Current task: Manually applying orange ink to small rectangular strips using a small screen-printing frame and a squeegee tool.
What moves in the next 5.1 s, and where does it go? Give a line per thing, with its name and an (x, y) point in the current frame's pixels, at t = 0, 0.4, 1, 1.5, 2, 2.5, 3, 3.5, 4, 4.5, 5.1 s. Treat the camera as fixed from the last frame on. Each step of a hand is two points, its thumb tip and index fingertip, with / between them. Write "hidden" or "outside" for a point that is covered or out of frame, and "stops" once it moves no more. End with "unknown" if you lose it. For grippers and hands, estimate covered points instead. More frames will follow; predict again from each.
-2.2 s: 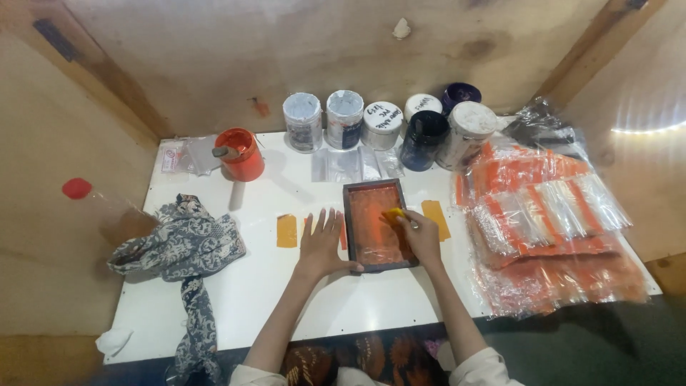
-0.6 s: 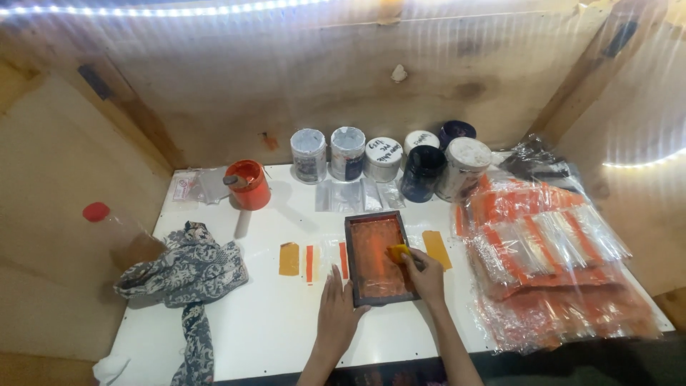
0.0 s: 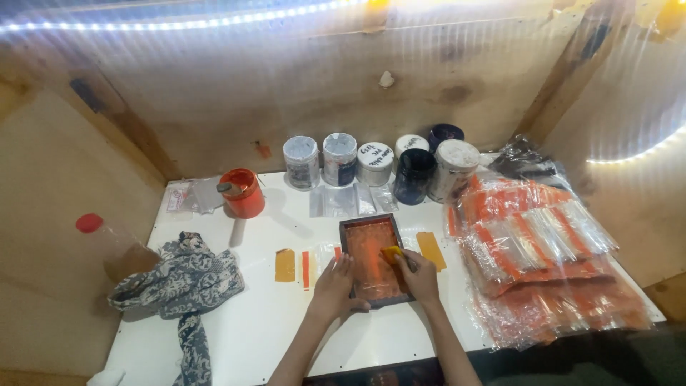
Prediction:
yellow squeegee: (391, 254) (392, 250) (388, 251) (374, 262) (380, 272) (383, 264) (385, 263) (386, 259) (367, 233) (378, 280) (371, 235)
left hand: (371, 309)/(351, 258) (372, 311)/(357, 268) (377, 293)/(353, 259) (374, 299)/(352, 260) (368, 312)/(352, 262) (365, 297)/(350, 259) (361, 297)/(354, 260) (353, 289)/(357, 252) (358, 293)/(352, 252) (355, 302)/(351, 254) (358, 304)/(354, 257)
right hand: (396, 258)/(396, 248) (397, 253)/(396, 244) (391, 254)/(392, 249) (374, 265)/(375, 260) (389, 279)/(383, 273) (387, 270)/(387, 268) (388, 268)/(389, 266) (390, 265)/(391, 262) (368, 231)/(364, 228) (383, 284)/(382, 276) (375, 235)/(372, 232)

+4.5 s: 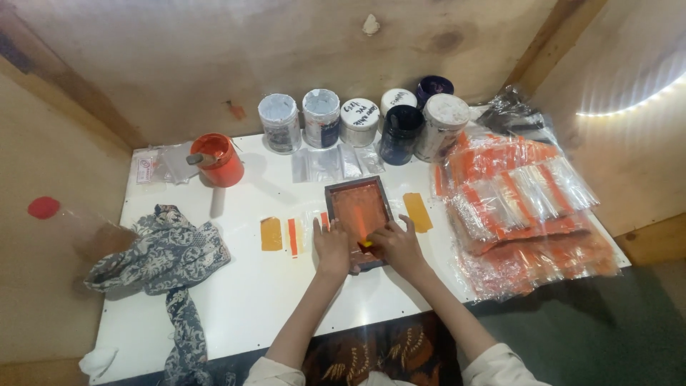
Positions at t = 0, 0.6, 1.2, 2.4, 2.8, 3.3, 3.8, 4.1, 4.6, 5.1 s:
yellow squeegee: (367, 243) (358, 199) (366, 234) (362, 226) (360, 212) (367, 246) (360, 215) (368, 248) (356, 208) (369, 219)
right hand: (372, 247)/(370, 239) (363, 199)/(359, 196) (374, 237)/(369, 233) (371, 226)/(366, 222) (358, 216)/(362, 210) (372, 251)/(370, 241) (356, 221)/(361, 216) (376, 252)/(372, 248) (357, 207)/(359, 206) (373, 221)/(373, 218)

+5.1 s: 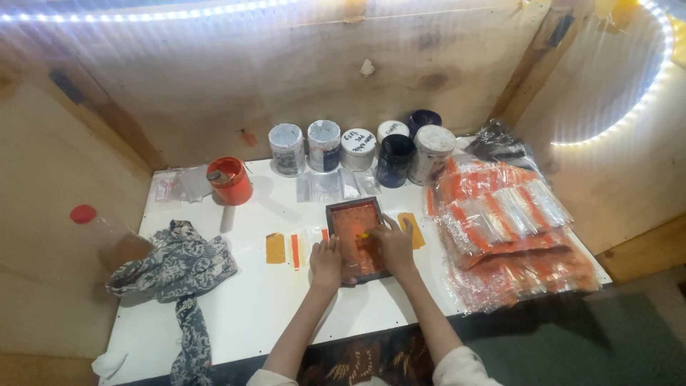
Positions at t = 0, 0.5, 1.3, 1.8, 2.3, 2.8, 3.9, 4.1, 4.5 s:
yellow squeegee: (366, 235) (360, 241) (356, 224) (361, 243) (356, 228) (363, 257) (370, 265) (376, 260) (383, 256)
clear plastic strip with orange stripes: (308, 246) (308, 246) (308, 246) (308, 246) (308, 246) (308, 246) (308, 246) (308, 246) (321, 237)
left hand: (345, 273)/(338, 241) (354, 281)/(338, 241) (350, 277)/(337, 240) (352, 284)/(338, 241) (349, 282)/(337, 241) (351, 283)/(338, 241) (309, 268)/(317, 249) stops
right hand: (369, 236)/(369, 234) (362, 247)/(361, 237) (362, 220)/(360, 220) (361, 244)/(362, 242) (360, 228)/(358, 225) (367, 258)/(363, 256) (352, 282)/(353, 274) (353, 277)/(360, 271) (369, 270)/(372, 264)

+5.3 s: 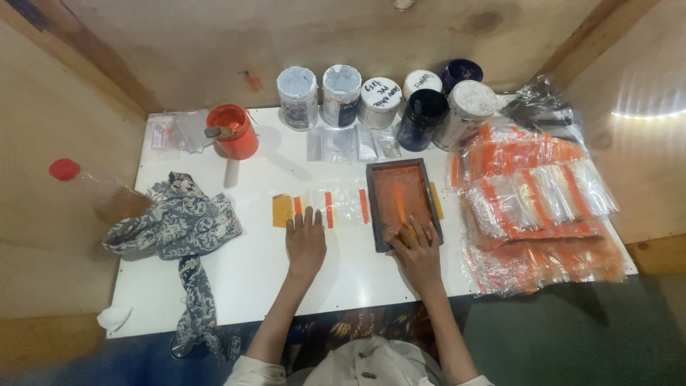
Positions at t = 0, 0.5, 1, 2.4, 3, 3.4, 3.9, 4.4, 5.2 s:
yellow squeegee: (407, 233) (403, 237) (409, 239) (406, 235) (394, 203) (402, 210) (397, 208) (410, 215) (394, 195)
left hand: (316, 232)/(317, 214) (320, 230)/(319, 213) (351, 229)/(340, 205) (387, 246)/(379, 203) (384, 251)/(380, 203) (390, 241)/(382, 203) (389, 238)/(380, 204) (383, 251)/(380, 204) (383, 253)/(382, 199)
right hand: (387, 249)/(391, 243) (384, 251)/(389, 245) (395, 254)/(400, 233) (414, 235)/(408, 232) (398, 207)/(395, 204) (407, 212)/(406, 208) (397, 212)/(398, 208) (421, 220)/(413, 214) (394, 201)/(394, 194)

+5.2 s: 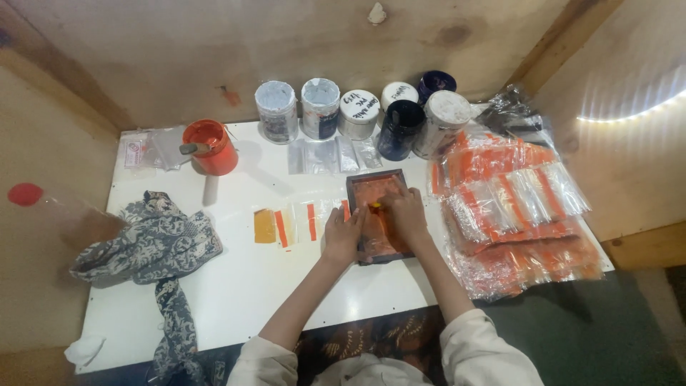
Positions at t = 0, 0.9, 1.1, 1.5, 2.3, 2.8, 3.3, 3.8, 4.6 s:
yellow squeegee: (376, 204) (388, 239) (391, 220) (382, 198) (386, 201) (379, 235) (389, 222) (376, 209) (386, 237)
right hand: (377, 209)/(376, 203) (395, 239)/(391, 234) (403, 226)/(393, 219) (389, 196)/(386, 193) (389, 202)/(392, 200) (395, 242)/(384, 234) (400, 225)/(392, 221) (383, 213)/(378, 206) (392, 241)/(387, 237)

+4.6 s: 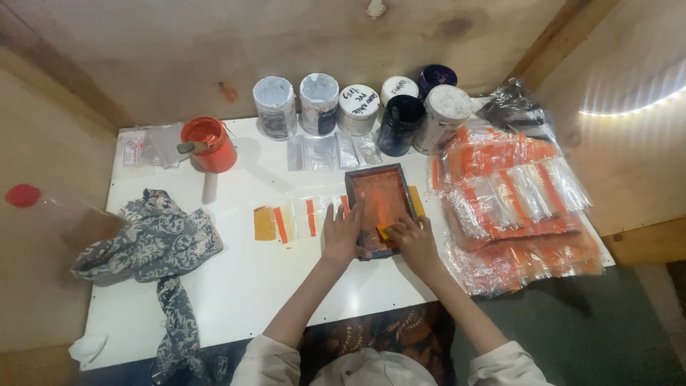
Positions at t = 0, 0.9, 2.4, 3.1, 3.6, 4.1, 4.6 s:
wooden screen-printing frame: (382, 210) (382, 212) (384, 207) (396, 192) (260, 221) (193, 251) (193, 254)
yellow squeegee: (385, 233) (375, 185) (395, 238) (422, 221) (295, 232) (225, 265) (227, 267)
left hand: (370, 260)/(363, 201) (368, 260)/(363, 202) (341, 240)/(338, 225) (344, 244)/(342, 229) (239, 265)/(243, 258) (174, 297)/(170, 295) (142, 299)/(137, 290)
right hand: (391, 237)/(386, 233) (382, 187)/(377, 184) (373, 251)/(379, 241) (395, 236)/(401, 225) (270, 276)/(273, 275) (196, 309)/(200, 312) (274, 254)/(274, 239)

